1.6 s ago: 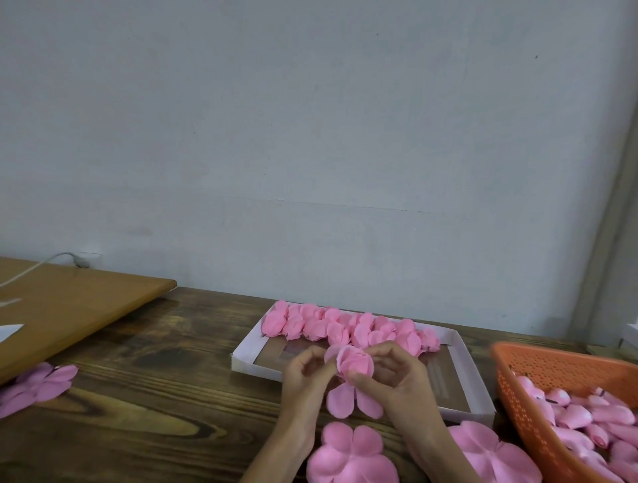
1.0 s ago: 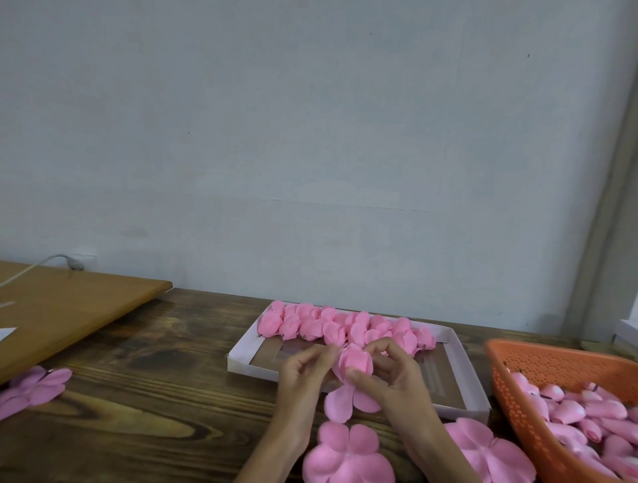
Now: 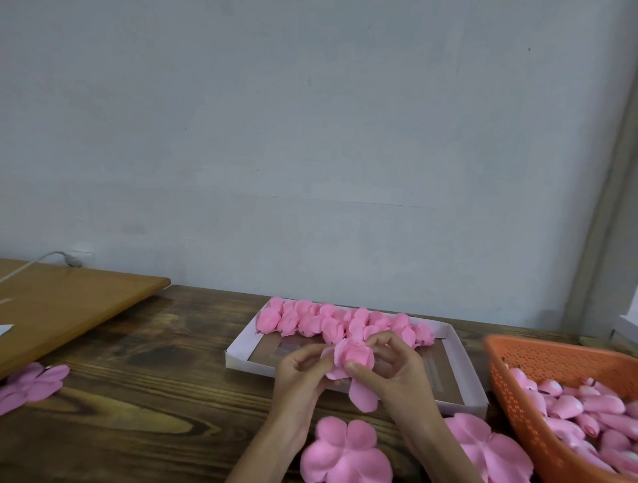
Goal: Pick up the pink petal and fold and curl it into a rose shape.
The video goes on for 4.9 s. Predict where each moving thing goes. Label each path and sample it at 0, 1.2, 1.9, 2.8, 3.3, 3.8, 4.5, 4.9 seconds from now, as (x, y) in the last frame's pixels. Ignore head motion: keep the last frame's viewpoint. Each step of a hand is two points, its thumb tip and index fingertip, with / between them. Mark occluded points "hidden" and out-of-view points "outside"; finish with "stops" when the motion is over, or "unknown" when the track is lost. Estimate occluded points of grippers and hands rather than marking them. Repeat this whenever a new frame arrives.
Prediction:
pink foam rose: (354, 361) (310, 374) (283, 372) (282, 374) (289, 373) (294, 375) stops
left hand: (340, 355)/(340, 354) (285, 331)/(327, 359) (256, 332)/(289, 359) (248, 337)/(287, 359) (258, 330)/(293, 361) (268, 331)/(302, 365) (273, 326)/(320, 338) (272, 330)/(320, 348)
right hand: (346, 365)/(362, 349) (305, 389)/(327, 379) (302, 386)/(326, 372) (309, 394)/(315, 393) (301, 401)/(307, 385) (301, 404)/(314, 394) (301, 401)/(309, 383) (302, 400)/(307, 382)

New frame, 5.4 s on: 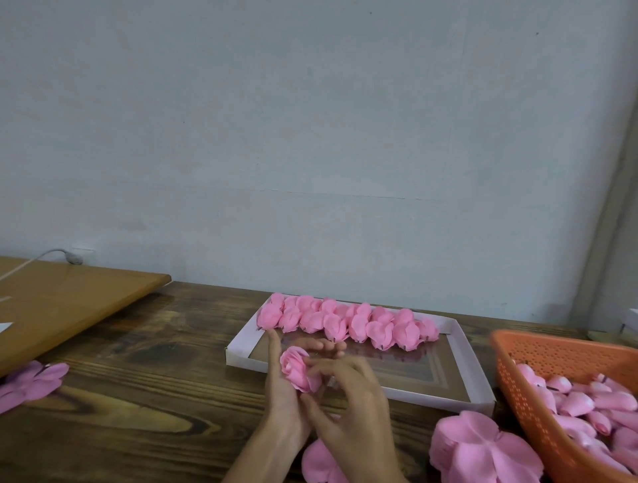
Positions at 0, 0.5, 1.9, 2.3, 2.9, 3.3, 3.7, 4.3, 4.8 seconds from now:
pink foam rose: (298, 368) (300, 365) (302, 374) (306, 373) (317, 372) (316, 372) (320, 371) (322, 374) (325, 378)
left hand: (278, 323)/(319, 352) (284, 328)/(325, 350) (286, 337)/(300, 370) (286, 331)/(321, 366) (307, 328)/(337, 358) (304, 325)/(338, 363) (316, 327)/(358, 346) (318, 329)/(352, 345) (307, 329)/(358, 338)
right hand: (307, 401)/(308, 380) (308, 380)/(303, 371) (316, 394)/(305, 387) (308, 390)/(308, 386) (310, 390)/(343, 357) (315, 388)/(332, 382) (309, 393)/(330, 386) (320, 388)/(340, 370) (325, 392)/(342, 389)

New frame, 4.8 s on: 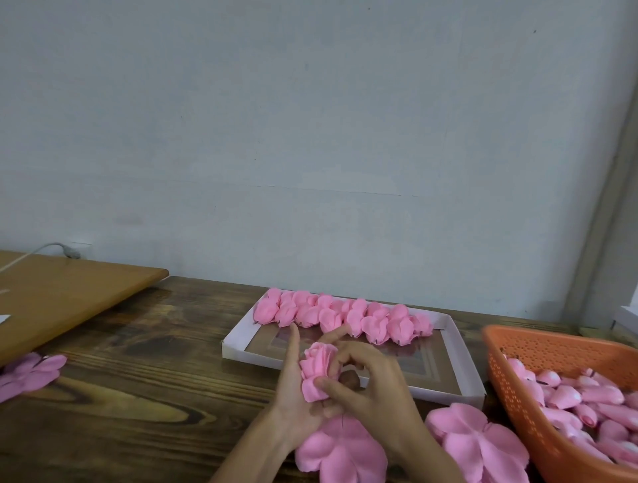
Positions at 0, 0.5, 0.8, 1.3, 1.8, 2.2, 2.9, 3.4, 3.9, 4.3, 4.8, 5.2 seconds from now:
pink foam rose: (318, 370) (335, 351) (351, 340) (357, 333) (347, 340) (347, 340) (341, 346) (335, 359) (329, 361) (325, 365) (308, 358) (312, 363)
left hand: (301, 323)/(352, 332) (345, 356)/(358, 335) (346, 377)/(351, 330) (341, 359)/(333, 334) (336, 345)/(331, 333) (336, 340)/(333, 325) (351, 370)/(362, 337) (358, 375)/(359, 356) (357, 375)/(353, 364) (360, 374)/(356, 377) (338, 328)/(328, 360) (306, 315)/(326, 349)
right hand: (318, 384)/(334, 381) (335, 362)/(352, 358) (352, 349)/(368, 348) (359, 341)/(375, 339) (350, 349)/(359, 340) (352, 348)/(361, 340) (338, 359)/(349, 327) (330, 375)/(339, 343) (331, 366)/(327, 350) (331, 362)/(325, 356) (333, 363)/(334, 358) (319, 381)/(325, 364)

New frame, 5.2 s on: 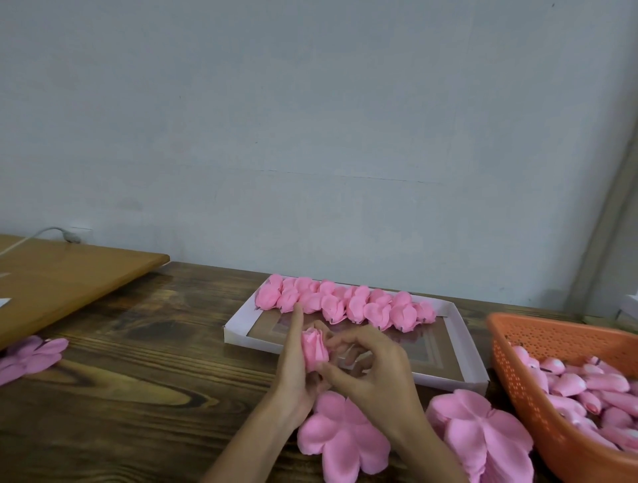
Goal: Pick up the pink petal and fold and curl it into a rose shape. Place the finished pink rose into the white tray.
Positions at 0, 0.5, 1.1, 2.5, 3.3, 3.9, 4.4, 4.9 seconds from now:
pink foam rose: (315, 349) (316, 349) (322, 353) (321, 352) (324, 356) (301, 341) (315, 348) (443, 290)
left hand: (309, 300)/(328, 335) (315, 305)/(329, 344) (324, 306)/(338, 340) (353, 357)/(351, 361) (352, 359)/(357, 370) (336, 345)/(317, 351) (351, 325)/(346, 336) (355, 342)/(346, 357)
right hand: (321, 367)/(328, 349) (317, 370)/(329, 362) (318, 367)/(330, 356) (328, 357)/(324, 355) (326, 361)/(327, 360) (332, 349)/(335, 329) (319, 368)/(319, 347) (440, 291)/(445, 310)

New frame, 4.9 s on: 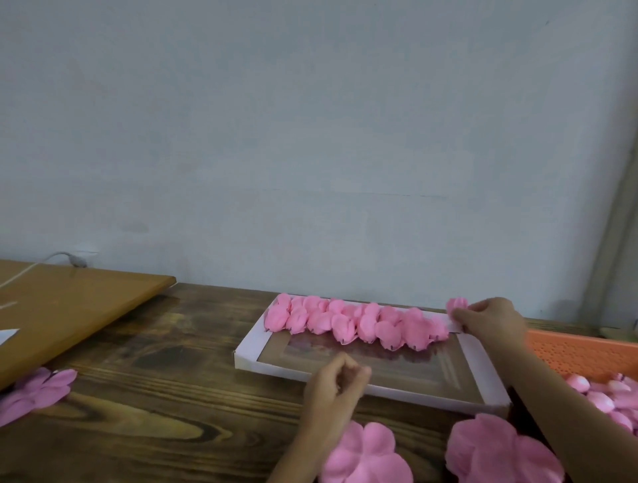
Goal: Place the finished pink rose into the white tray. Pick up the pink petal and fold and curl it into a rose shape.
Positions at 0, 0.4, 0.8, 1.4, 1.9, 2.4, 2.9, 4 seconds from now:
pink foam rose: (458, 310) (461, 324) (465, 339) stops
pink five-lobed petal sheet: (364, 456) (364, 456) (364, 456) (365, 465) (367, 465) (351, 350) (340, 340) (341, 351)
small pink foam bud: hidden hidden hidden hidden (409, 268) (399, 318) (374, 340) (362, 341)
left hand: (372, 368)/(362, 383) (368, 366)/(360, 391) (386, 407)/(375, 412) (369, 432)/(367, 420) (371, 431)/(365, 423) (338, 339)/(333, 344) (339, 338)/(328, 338) (344, 335)/(350, 338)
right hand: (453, 309)/(460, 328) (458, 329)/(461, 320) (540, 296)/(550, 290) (595, 399)/(600, 384) (407, 259)/(398, 277) (383, 314)/(386, 317) (355, 335)/(366, 336) (355, 349)/(358, 333)

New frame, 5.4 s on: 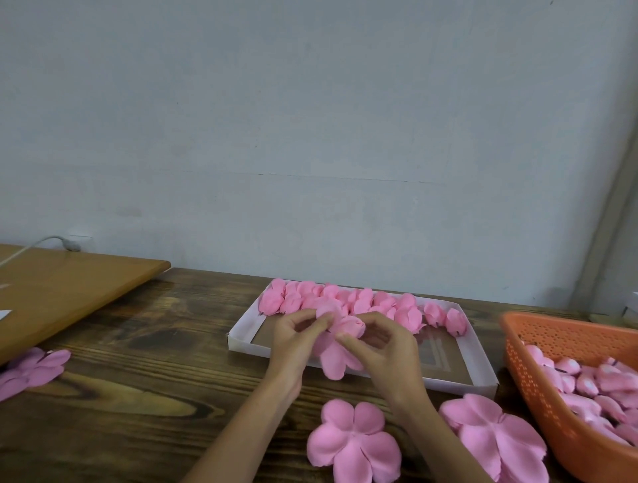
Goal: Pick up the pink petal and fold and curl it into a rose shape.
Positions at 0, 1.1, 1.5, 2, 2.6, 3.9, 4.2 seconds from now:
pink five-lobed petal sheet: (332, 338) (351, 337) (351, 337) (354, 346) (362, 343) (357, 337) (358, 334)
small pink foam bud: (349, 327) (370, 322) (371, 323) (367, 327) (376, 323) (371, 322) (376, 318)
left hand: (333, 314)/(335, 313) (346, 320)/(348, 305) (345, 319)/(342, 320) (347, 314)/(351, 318) (361, 334)/(358, 316) (363, 333)/(352, 304) (355, 334)/(349, 323)
right hand: (339, 336)/(346, 321) (351, 326)/(363, 315) (354, 330)/(363, 319) (347, 333)/(358, 322) (355, 325)/(369, 322) (358, 330)/(369, 321) (365, 322)/(374, 317)

